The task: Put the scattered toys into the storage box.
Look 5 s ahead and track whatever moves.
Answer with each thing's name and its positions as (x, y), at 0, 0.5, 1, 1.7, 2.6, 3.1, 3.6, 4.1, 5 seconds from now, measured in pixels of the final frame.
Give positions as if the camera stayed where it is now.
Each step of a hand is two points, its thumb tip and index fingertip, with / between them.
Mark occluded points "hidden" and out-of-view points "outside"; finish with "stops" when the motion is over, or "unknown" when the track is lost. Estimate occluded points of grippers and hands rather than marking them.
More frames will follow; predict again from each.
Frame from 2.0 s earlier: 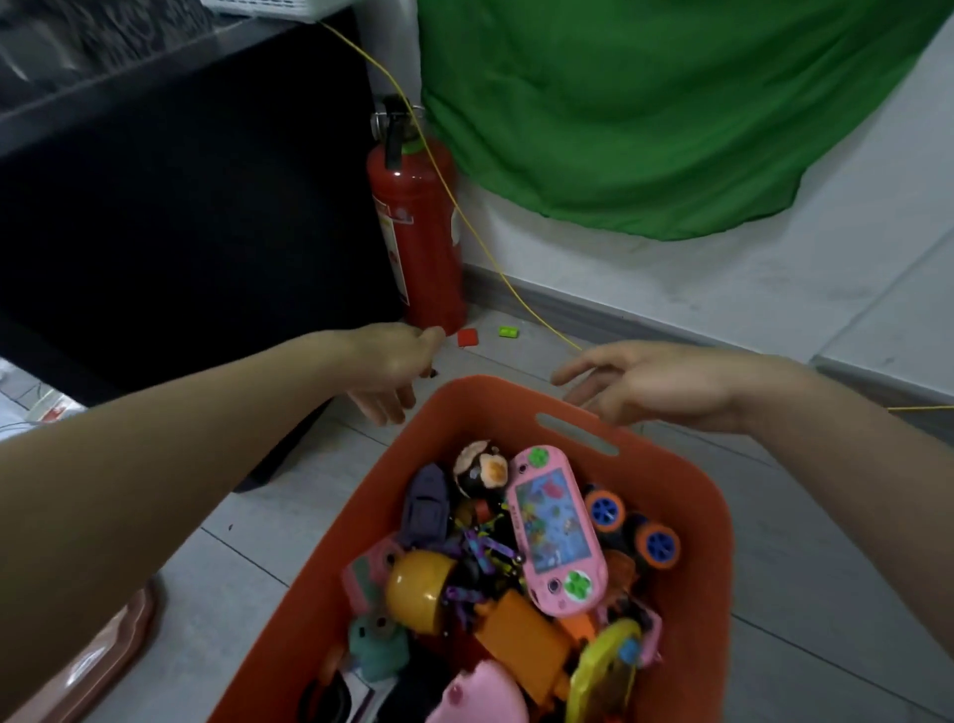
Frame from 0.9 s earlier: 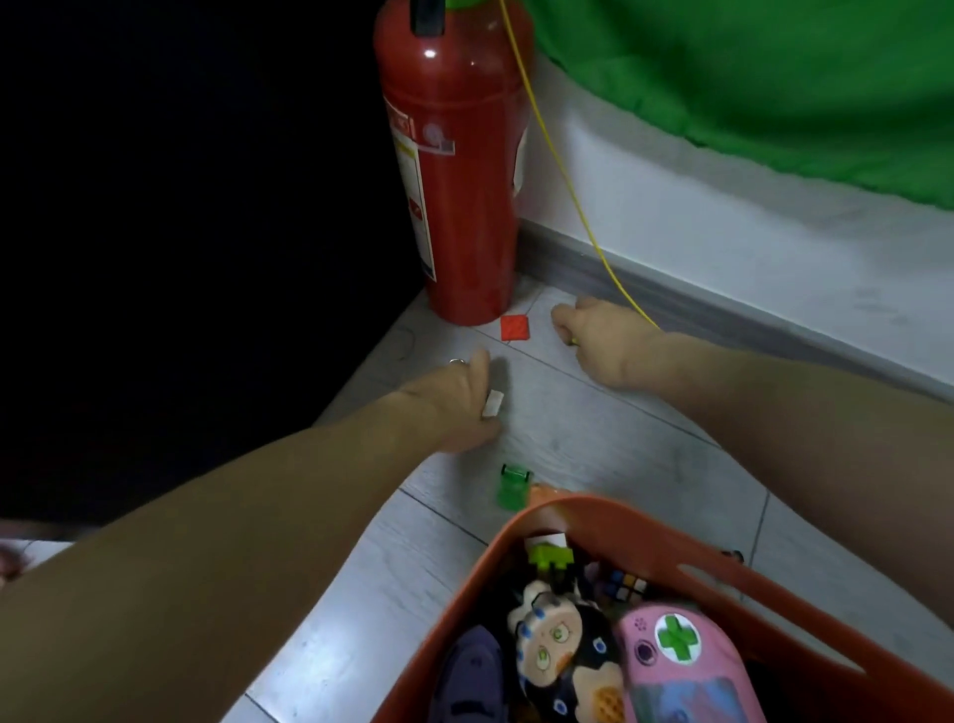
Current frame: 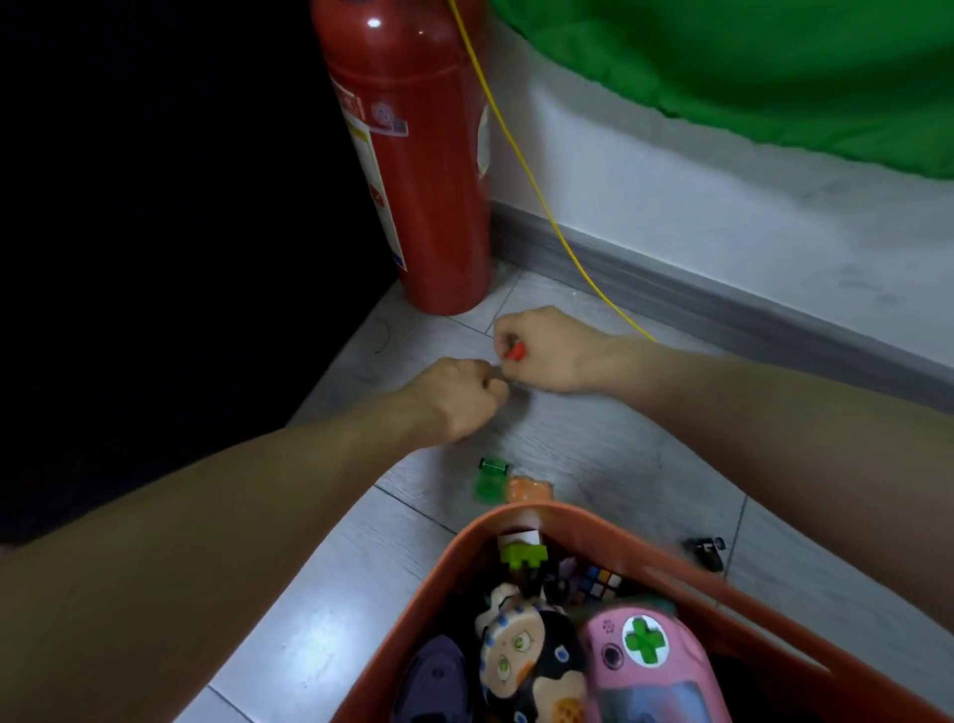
orange storage box: (596, 641) (596, 641) (596, 641) (596, 641) (596, 641) (596, 641) (596, 641) (596, 641) outside
flat red block: (514, 350) (596, 459) (655, 500) (755, 571) hidden hidden hidden hidden hidden
translucent green toy car: (492, 479) hidden hidden (561, 343) (488, 520) (413, 701) hidden hidden hidden
translucent orange toy car: (529, 490) (529, 490) (554, 470) (621, 302) hidden hidden hidden hidden hidden
right hand: (512, 367)/(506, 357) (568, 491)/(594, 460) (623, 503)/(625, 497) (697, 541)/(710, 535) outside (878, 531)/(760, 472) outside outside outside

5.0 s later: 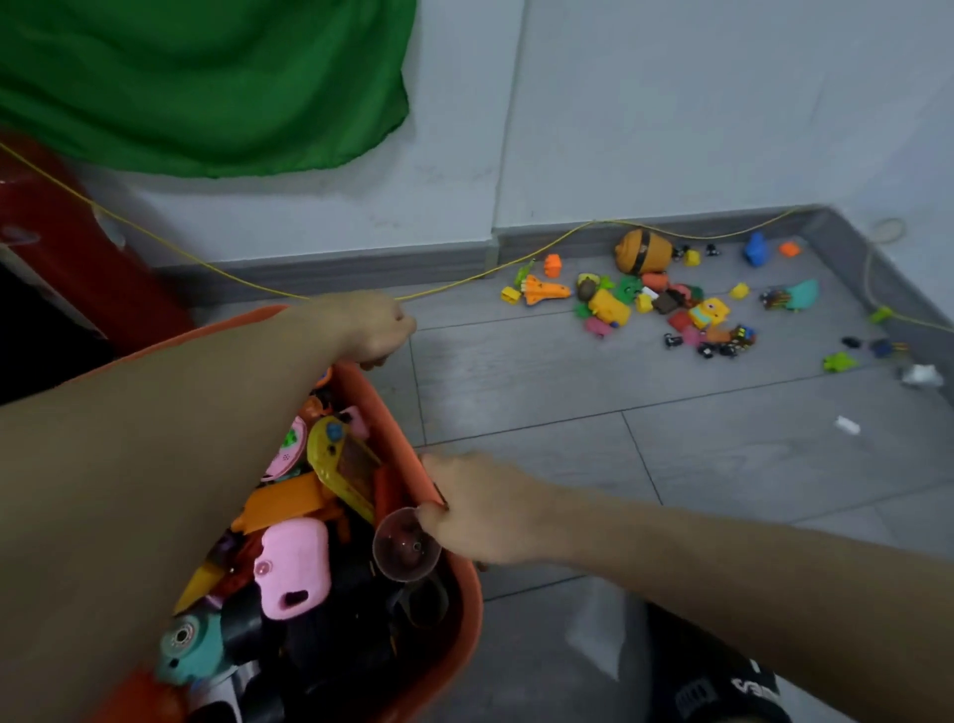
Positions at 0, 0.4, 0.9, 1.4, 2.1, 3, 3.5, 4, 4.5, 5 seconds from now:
orange storage box: (283, 529) (365, 494) (427, 432) stops
white toy figure: (921, 376) (921, 376) (921, 376) (921, 376) (921, 376) (914, 377) (943, 329) (902, 333) (863, 338) (827, 342)
mini puzzle cube: (885, 347) (885, 347) (885, 347) (885, 347) (885, 347) (885, 347) (887, 343) (889, 339) (852, 334) (827, 322)
left hand: (409, 316)/(375, 358) (467, 307)/(445, 329) (727, 342)/(698, 336) (770, 397)/(751, 369) (818, 367)/(828, 375) (848, 370)/(836, 360) (826, 335)/(834, 340) (831, 352)/(820, 351) (793, 323)/(779, 313) (760, 352)/(734, 331)
right hand: (420, 500)/(429, 495) (502, 375)/(498, 365) (758, 355)/(758, 359) (834, 413)/(837, 414) (894, 367)/(881, 376) (907, 379)/(913, 363) (952, 319)/(934, 318) (881, 336)/(892, 330) (843, 339)/(852, 327) (815, 321)/(823, 317)

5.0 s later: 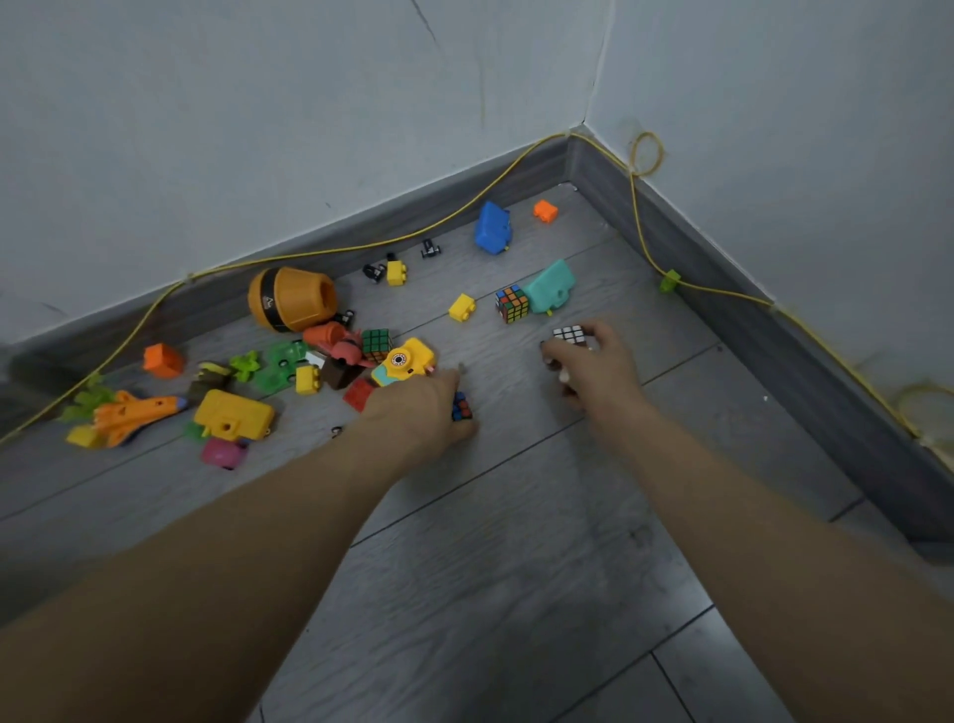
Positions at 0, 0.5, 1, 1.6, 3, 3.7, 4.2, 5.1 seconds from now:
white toy figure: (566, 376) (483, 391) (439, 434) hidden (148, 461) outside outside outside
mini puzzle cube: (568, 338) (471, 375) (425, 419) (429, 432) (83, 388) outside outside outside
mini puzzle cube: (461, 407) (344, 397) (386, 451) (374, 453) outside outside outside outside
left hand: (478, 417)/(449, 385) (375, 389)/(350, 383) (405, 457)/(387, 396) (389, 464)/(380, 421) outside/(3, 516) outside outside (238, 445)/(196, 351)
right hand: (543, 348)/(560, 333) (443, 399)/(459, 370) (414, 453)/(400, 400) (419, 477)/(399, 413) outside outside outside (292, 397)/(313, 320)

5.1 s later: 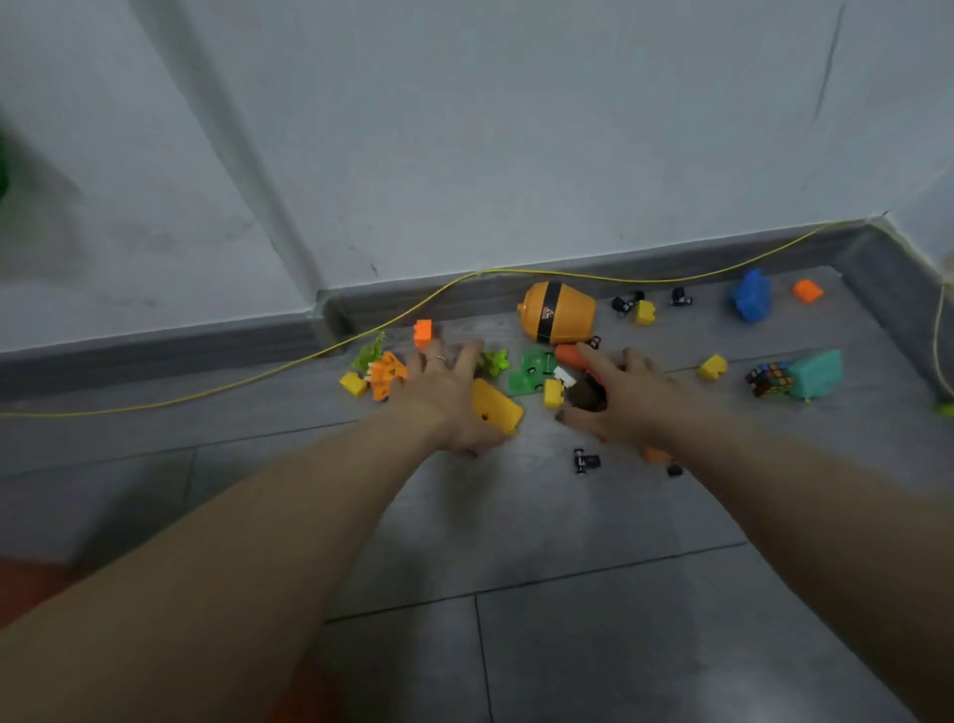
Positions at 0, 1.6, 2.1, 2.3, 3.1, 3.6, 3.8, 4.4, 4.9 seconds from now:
orange barrel with black stripe: (558, 313) (538, 340) (169, 373) outside outside stops
coral toy and brown block bunch: (581, 376) (572, 437) (436, 412) (206, 437) outside outside stops
yellow rectangular toy: (496, 405) (476, 424) (476, 424) (476, 424) (476, 424) (476, 424) (476, 424) (495, 440) (513, 468)
left hand: (504, 438)/(478, 339) (568, 355)/(532, 292) (183, 433)/(169, 304) outside outside outside/(30, 485) (293, 450)/(304, 406) (516, 476)/(489, 395) (525, 479)/(505, 422)
right hand: (556, 408)/(579, 340) (565, 446)/(566, 424) (384, 436)/(394, 420) (65, 474)/(80, 438) outside (99, 535)/(86, 532) (437, 448)/(445, 413) (550, 532)/(563, 482) (592, 479)/(608, 481)

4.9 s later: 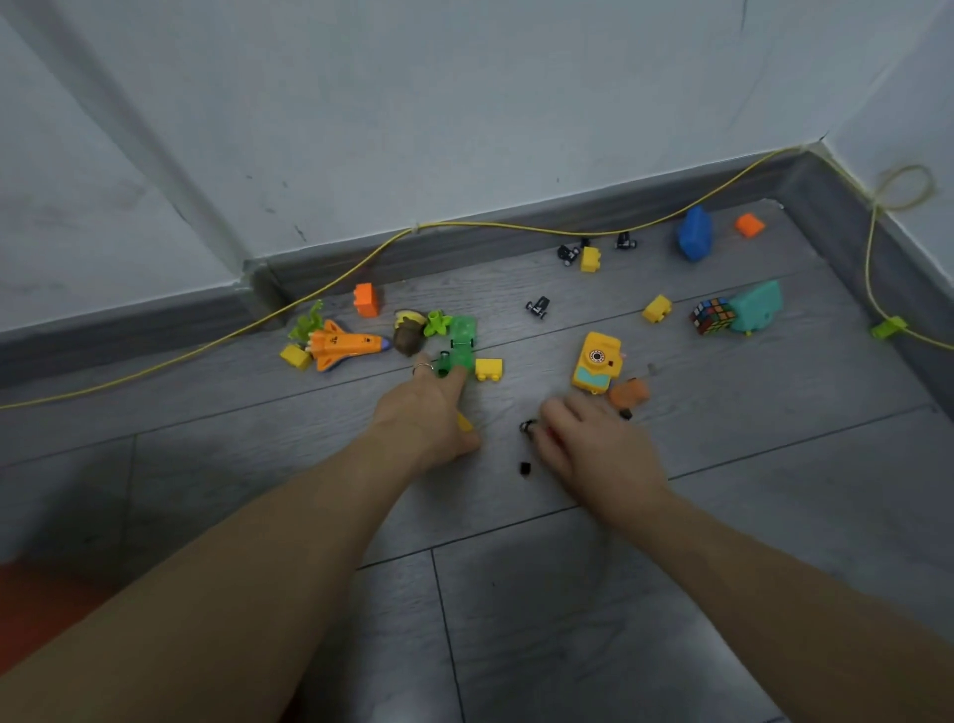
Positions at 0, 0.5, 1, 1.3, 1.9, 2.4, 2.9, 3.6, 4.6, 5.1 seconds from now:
yellow rectangular toy: (464, 425) (471, 415) (481, 403) (464, 433) (429, 493) (318, 488) hidden hidden hidden hidden
translucent pink toy car: (401, 414) (401, 414) (401, 414) (494, 449) (448, 437) (366, 403) (196, 539) outside stops
red block: hidden (622, 403) (588, 410) (549, 423) hidden hidden outside hidden hidden hidden
translucent orange toy car: (629, 394) (598, 399) (567, 404) (537, 415) (506, 460) (510, 453) outside outside stops
yellow toy camera: (598, 362) (598, 362) (598, 362) (598, 362) (598, 362) (598, 362) (598, 362) (598, 362) (598, 362) (625, 341)
small black wheel piece: (529, 428) (529, 428) (529, 428) hidden hidden hidden outside hidden hidden hidden
left hand: (476, 434)/(454, 381) (500, 421)/(507, 362) (490, 420)/(478, 389) (505, 460)/(485, 431) (462, 439)/(439, 426) (383, 406)/(360, 404) outside (62, 449)/(56, 450) (478, 390)/(472, 370) (633, 362)/(618, 297)
right hand: (538, 427)/(556, 428) (603, 396)/(623, 373) (562, 404)/(584, 407) (533, 425)/(539, 401) (505, 469)/(501, 444) (514, 470)/(506, 448) outside (187, 424)/(192, 436) (602, 366)/(598, 364) (763, 280)/(772, 290)

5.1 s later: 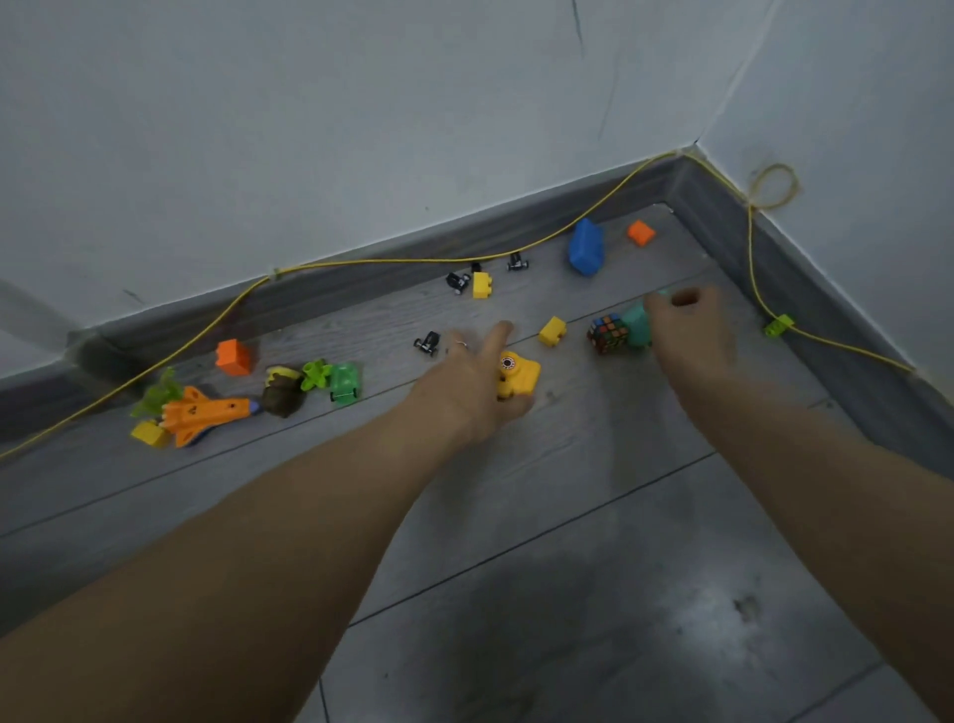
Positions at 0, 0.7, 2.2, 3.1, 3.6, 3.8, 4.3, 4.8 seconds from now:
yellow toy camera: (516, 374) (555, 340) hidden hidden hidden hidden hidden hidden
lime green brick: (778, 325) (778, 325) (778, 325) (778, 325) (778, 325) (788, 326) (771, 296) hidden
left hand: (526, 396)/(506, 326) (561, 352)/(556, 311) unknown
right hand: (646, 295)/(660, 303) (585, 333)/(614, 306) unknown

